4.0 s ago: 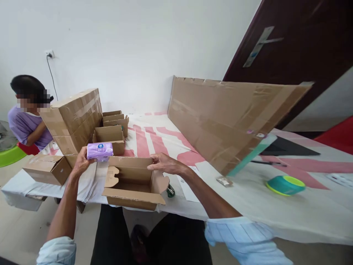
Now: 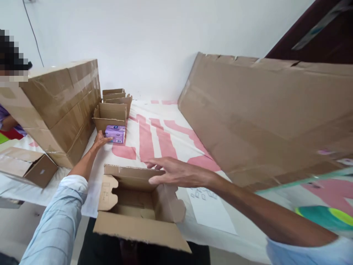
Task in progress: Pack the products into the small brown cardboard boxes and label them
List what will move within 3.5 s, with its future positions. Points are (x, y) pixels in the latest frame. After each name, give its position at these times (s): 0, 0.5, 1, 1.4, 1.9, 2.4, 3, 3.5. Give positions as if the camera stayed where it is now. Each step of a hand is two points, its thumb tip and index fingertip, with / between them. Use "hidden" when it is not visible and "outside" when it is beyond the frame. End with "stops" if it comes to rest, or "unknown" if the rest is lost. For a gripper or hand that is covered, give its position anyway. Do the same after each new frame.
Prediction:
open small cardboard box with long flap: (141, 206) (110, 140) (106, 135) (108, 132) (110, 132) (111, 139) stops
green utility knife: hidden (172, 196) (172, 196) (170, 189) (172, 189) (173, 188) (176, 196) (174, 196)
right hand: (150, 180)/(144, 171) (122, 131)/(129, 131) (160, 165)/(158, 163) (167, 195)/(168, 186) (171, 195)/(169, 186) (172, 193)/(172, 186) (171, 201)/(173, 194) (171, 203)/(171, 196)

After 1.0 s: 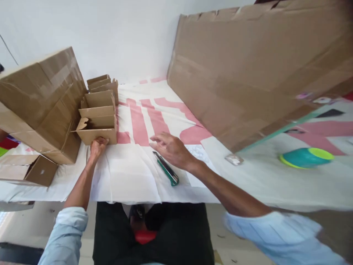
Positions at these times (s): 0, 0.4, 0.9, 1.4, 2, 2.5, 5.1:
left hand: (108, 140)/(107, 145) (110, 135)/(109, 141) (112, 134)/(113, 140) (121, 148)/(121, 145) (105, 182)/(97, 171) (88, 193)/(80, 184) (73, 192)/(68, 181)
right hand: (150, 145)/(149, 143) (163, 171)/(163, 163) (166, 170)/(164, 163) (167, 169)/(167, 162) (167, 176)/(168, 169) (167, 177)/(167, 171) unknown

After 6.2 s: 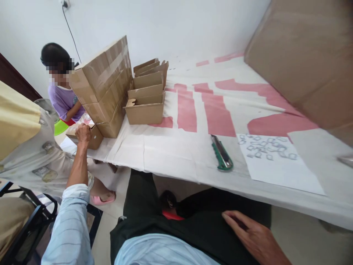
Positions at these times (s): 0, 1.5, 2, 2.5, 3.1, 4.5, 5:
taped small cardboard box: (85, 135) (129, 145) (132, 145) (143, 147) (148, 146) (162, 146) (164, 145)
left hand: (89, 129)/(90, 129) (138, 133)/(135, 134) (113, 137)/(113, 137) (127, 154)/(122, 136) (132, 159)/(125, 138) (144, 165)/(131, 141) (147, 166)/(134, 142)
right hand: (221, 215)/(221, 218) (222, 214)/(222, 217) (221, 213)/(221, 216) (222, 214)/(221, 216) (220, 212)/(221, 216) (183, 159)/(183, 157) (185, 161)/(181, 158)

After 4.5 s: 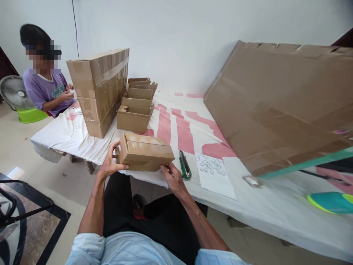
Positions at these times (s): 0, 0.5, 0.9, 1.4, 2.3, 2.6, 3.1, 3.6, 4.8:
taped small cardboard box: (145, 152) (146, 152) (147, 152) (143, 152) (140, 157) (140, 156) (141, 156) (134, 148) (128, 145)
small white label sticker: hidden (123, 148) (123, 148) (123, 148) (131, 149) (131, 149) (130, 143) (243, 139) (223, 163)
left hand: (128, 167)/(119, 142) (131, 168)/(123, 144) (132, 168)/(123, 145) (134, 169)/(125, 145) (140, 171)/(126, 139) (141, 171)/(127, 139) (140, 170)/(127, 140) (124, 160)/(113, 136) (123, 156)/(115, 143)
right hand: (160, 165)/(159, 164) (161, 168)/(157, 166) (163, 167)/(161, 165) (157, 142)/(152, 140) (133, 145)/(132, 147) (132, 143)/(132, 146) (132, 138)/(131, 144) (244, 138)/(241, 142) (224, 165)/(219, 166)

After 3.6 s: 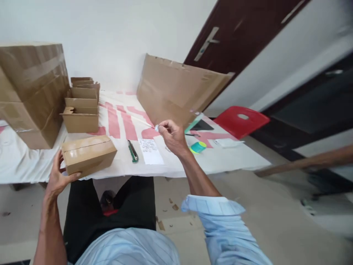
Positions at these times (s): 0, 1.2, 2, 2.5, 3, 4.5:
small white label sticker: (157, 128) (155, 146) (154, 146) hidden hidden hidden
left hand: (80, 172)/(63, 148) (78, 167)/(67, 155) (77, 168)/(65, 154) (78, 167)/(66, 153) stops
right hand: (158, 127)/(158, 130) (156, 147)/(153, 149) (155, 149)/(152, 150) (154, 150)/(152, 150) (152, 149)/(152, 151) (165, 151)/(162, 151)

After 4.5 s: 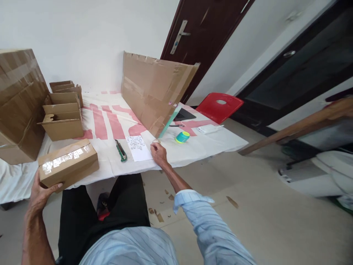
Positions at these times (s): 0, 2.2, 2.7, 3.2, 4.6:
taped small cardboard box: (68, 163) hidden (73, 164) (75, 165) (82, 168)
right hand: (152, 148)/(149, 148) (157, 150)/(155, 152) (156, 153)/(155, 154) (155, 151)/(154, 151) (118, 159)/(121, 156)

